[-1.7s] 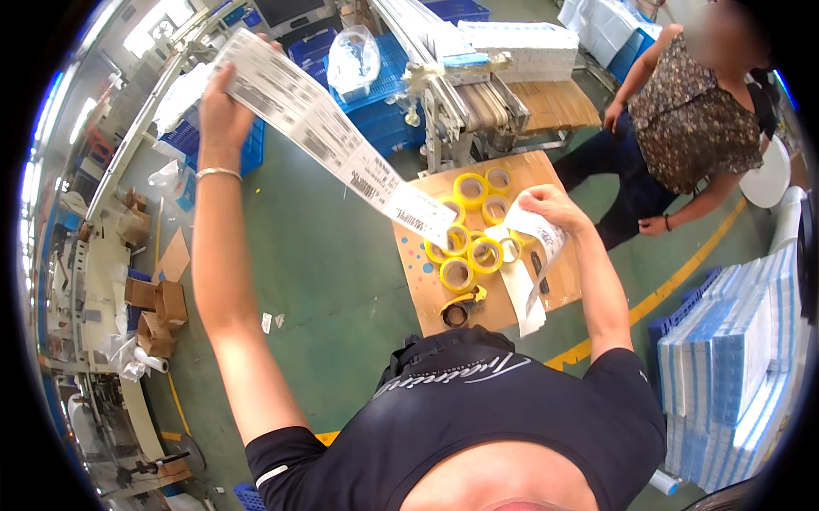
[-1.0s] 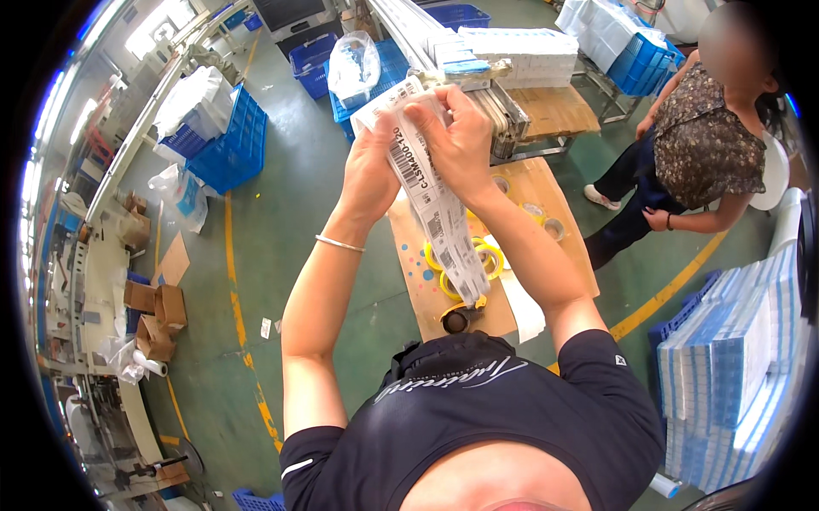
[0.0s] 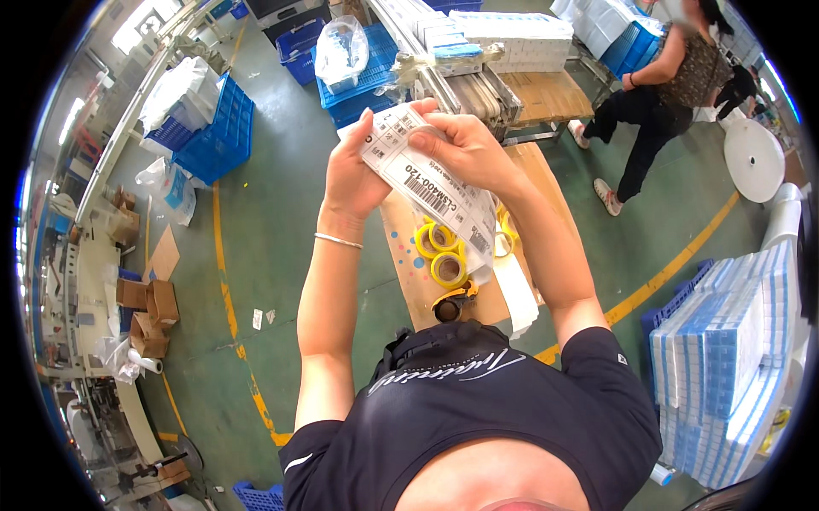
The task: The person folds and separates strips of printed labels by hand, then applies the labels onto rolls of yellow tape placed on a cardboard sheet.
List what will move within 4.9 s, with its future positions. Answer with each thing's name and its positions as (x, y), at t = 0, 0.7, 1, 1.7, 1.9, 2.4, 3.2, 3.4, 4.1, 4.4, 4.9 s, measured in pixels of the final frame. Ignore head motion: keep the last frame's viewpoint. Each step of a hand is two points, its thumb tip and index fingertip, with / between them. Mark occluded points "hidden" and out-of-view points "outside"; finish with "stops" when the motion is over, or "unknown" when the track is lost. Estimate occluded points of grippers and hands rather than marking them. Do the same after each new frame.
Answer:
long white printed label strip: (384, 130) (344, 116) (381, 100) (426, 158) (423, 194) (380, 200) (367, 129) (345, 95) (299, 94) (313, 102) (343, 121)
bunch of torn label strips: (445, 202) (469, 185) (471, 160) (499, 211) (488, 216) (442, 235) (526, 240) (521, 245) (425, 166) (386, 201) (400, 199)
left hand: (371, 108)/(423, 101) (325, 98)/(351, 84) (393, 102)/(399, 102) (455, 198)/(464, 174) (456, 260)/(466, 247) (382, 313)/(411, 280) (264, 73)/(291, 56) (218, 43)/(237, 29) (255, 67)/(298, 55) (321, 118)/(348, 94) (325, 116)/(368, 90)
right hand: (413, 139)/(411, 144) (476, 93)/(459, 104) (472, 85)/(448, 101) (485, 143)/(469, 156) (472, 150)/(455, 163) (418, 175)/(412, 193) (519, 198)/(517, 214) (512, 188)/(508, 203) (401, 78)/(393, 99) (362, 77)/(366, 90) (385, 132)/(397, 115)

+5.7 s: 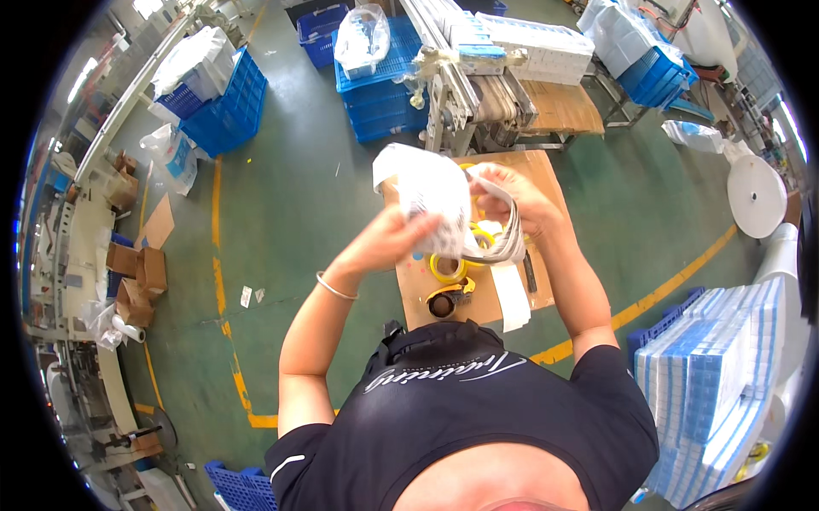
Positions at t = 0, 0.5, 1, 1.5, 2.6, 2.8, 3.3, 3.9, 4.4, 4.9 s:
long white printed label strip: (429, 189) (429, 249) (379, 232) (404, 203) (413, 133) (408, 131) (360, 126) (424, 234) (382, 232) (385, 199)
bunch of torn label strips: (503, 233) (477, 249) (449, 207) (459, 278) (452, 210) (450, 209) (462, 197) (464, 259) (424, 230) (436, 281)
left hand: (432, 221)/(442, 223) (393, 335)/(392, 333) (346, 323)/(352, 319) (378, 165)/(411, 152) (438, 134)/(461, 116) (426, 125)/(454, 114) (355, 118)/(380, 102) (426, 304)/(430, 297) (345, 351)/(346, 340) (353, 166)/(394, 157)
right hand: (479, 171)/(473, 182) (484, 182)/(477, 185) (454, 142)/(437, 151) (445, 239)/(443, 246) (439, 153)/(453, 143) (438, 150)/(437, 146) (483, 150)/(471, 157) (468, 190)/(456, 199) (422, 173)/(409, 184) (428, 242)/(426, 246)

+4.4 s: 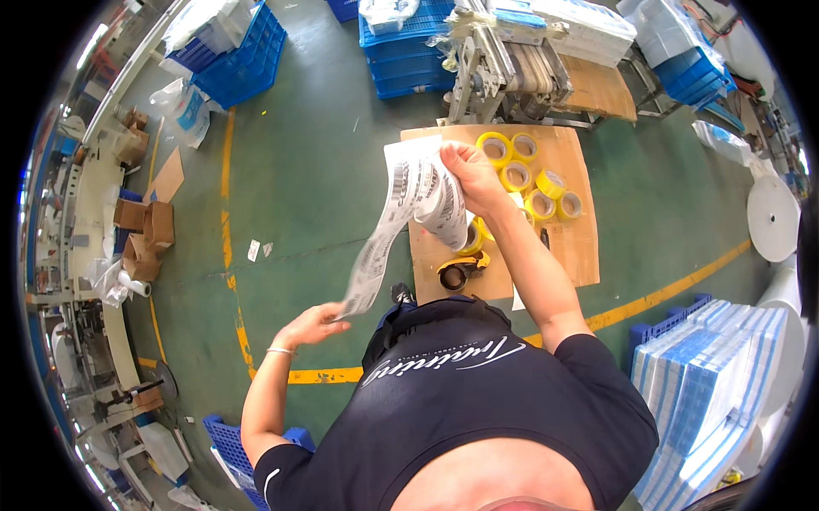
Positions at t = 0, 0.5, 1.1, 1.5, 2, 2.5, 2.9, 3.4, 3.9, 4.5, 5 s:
long white printed label strip: (397, 204) (403, 171) (448, 70) (481, 55) (480, 64) (463, 81) (415, 72) (462, 107) (515, 177) (486, 227) (483, 205)
bunch of torn label strips: (444, 208) (452, 267) (551, 206) (495, 161) (499, 179) (501, 189) (526, 207) (570, 240) (579, 252) (533, 252) (533, 308)
left hand: (348, 325)/(351, 312) (368, 132)/(416, 124) (427, 39)/(468, 28) (475, 50)/(527, 49) (472, 51)/(524, 58) (477, 73)/(517, 77) (388, 53)/(433, 35) (485, 140)/(494, 107) (525, 214)/(544, 181) (440, 319)/(453, 298) (444, 144)/(493, 145)
right hand: (447, 144)/(431, 155) (447, 223)/(444, 226) (565, 145)/(553, 141) (504, 97)/(520, 81) (497, 103)/(489, 103) (511, 122)/(502, 122) (537, 133)/(526, 134) (602, 147)/(587, 153) (566, 153)/(552, 166) (522, 152)/(509, 162) (526, 258)/(526, 262)

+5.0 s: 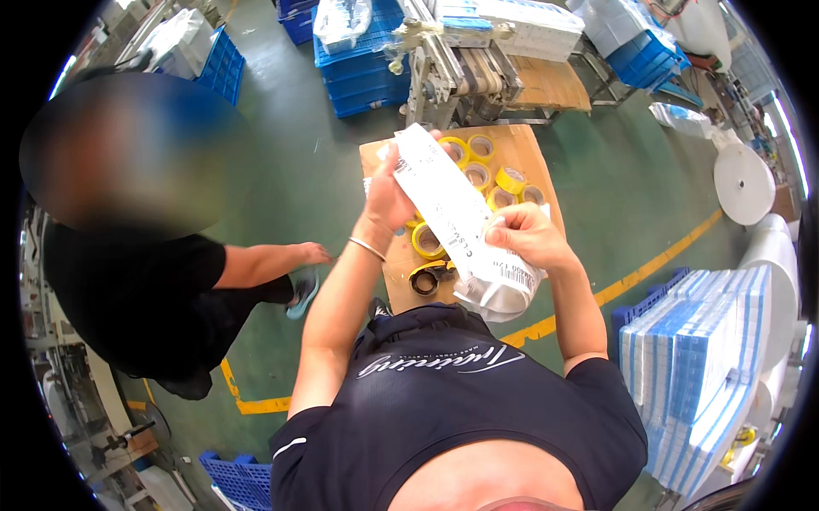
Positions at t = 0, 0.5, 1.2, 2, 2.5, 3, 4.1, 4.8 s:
long white printed label strip: (438, 192) (473, 101) (446, 28) (396, 79) (407, 99) (412, 104) (424, 206) (390, 167)
bunch of torn label strips: (499, 284) (533, 266) (539, 212) (467, 204) (464, 191) (461, 195) (456, 242) (449, 246)
left hand: (396, 141)/(442, 136) (442, 17)/(467, 13) outside (446, 101)/(459, 90) (437, 117)/(442, 99) (404, 89)/(444, 85) (382, 316)/(382, 313) (352, 169)/(394, 176)
right hand: (485, 236)/(486, 241) (525, 224)/(522, 225) (541, 130)/(533, 132) (457, 94)/(465, 79) (447, 103)/(458, 94) (452, 124)/(450, 126) (473, 151)/(455, 155) (411, 221)/(403, 217)

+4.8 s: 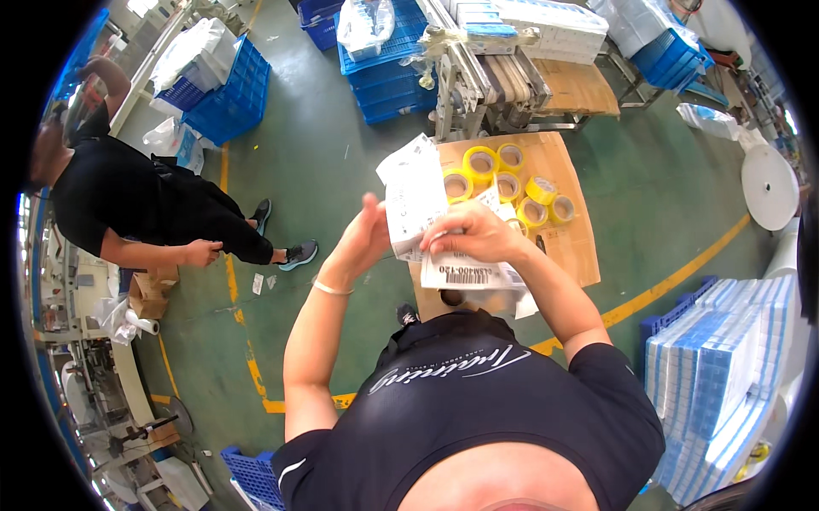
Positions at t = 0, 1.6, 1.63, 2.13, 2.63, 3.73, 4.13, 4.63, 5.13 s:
long white printed label strip: (412, 194) (452, 70) (448, 68) (425, 93) (463, 176) (439, 195) (488, 167) (498, 48) outside
bunch of torn label strips: (471, 275) (503, 207) (505, 209) (489, 206) (509, 294) (496, 277) (519, 288) (581, 237) (620, 215)
left hand: (374, 196)/(417, 199) (465, 74)/(474, 73) (464, 73)/(472, 73) (408, 79)/(428, 79) (454, 222)/(462, 207) (403, 223)/(417, 221) (470, 143)/(487, 134) outside outside
right hand: (433, 250)/(425, 246) (476, 95)/(486, 103) (477, 95)/(484, 103) (496, 115)/(489, 123) (509, 186)/(502, 203) (450, 228)/(438, 225) (485, 240)/(473, 234) (573, 137)/(555, 132) (633, 114)/(610, 105)

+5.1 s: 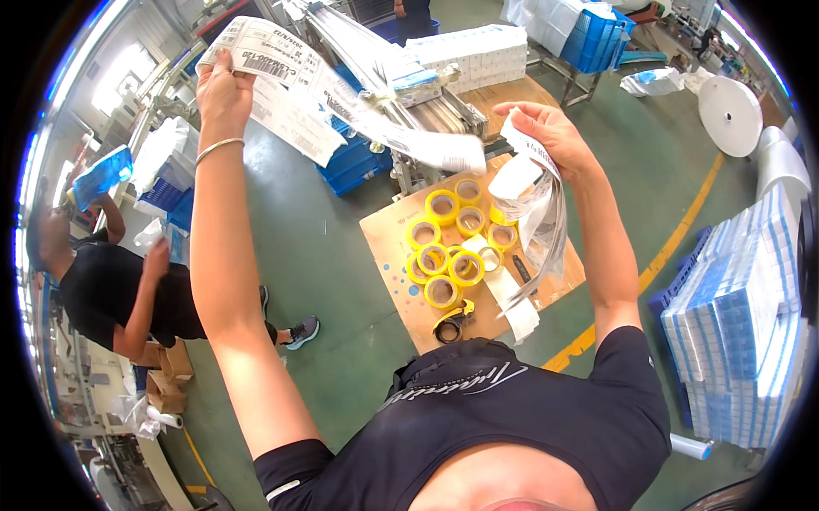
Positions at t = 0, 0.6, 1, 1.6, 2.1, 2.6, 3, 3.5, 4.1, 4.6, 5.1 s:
long white printed label strip: (307, 79) (288, 114) (330, 104) (352, 125) (333, 135) (363, 159) (378, 233) (390, 314) hidden hidden hidden
bunch of torn label strips: (537, 204) (447, 172) (421, 198) (427, 200) (419, 197) (466, 241) (517, 270) (522, 298) (498, 181) (472, 161) (419, 114)
left hand: (224, 52)/(224, 44) (238, 95)/(253, 83) (323, 130)/(344, 113) (386, 148)/(392, 131) (371, 117)/(393, 108) (391, 185)/(398, 167) (383, 278)/(390, 267) (394, 327)/(385, 302) (521, 216)/(525, 199) (439, 90)/(447, 89) (407, 83)/(413, 77)
right hand: (513, 112)/(497, 113) (387, 88)/(382, 106) (367, 102)/(375, 103) (403, 116)/(416, 113) (397, 133)/(394, 139) (474, 158)/(464, 177) (550, 190)/(539, 210) (565, 225)/(554, 239) (498, 94)/(490, 100) (489, 12)/(429, 38) (414, 86)/(422, 68)

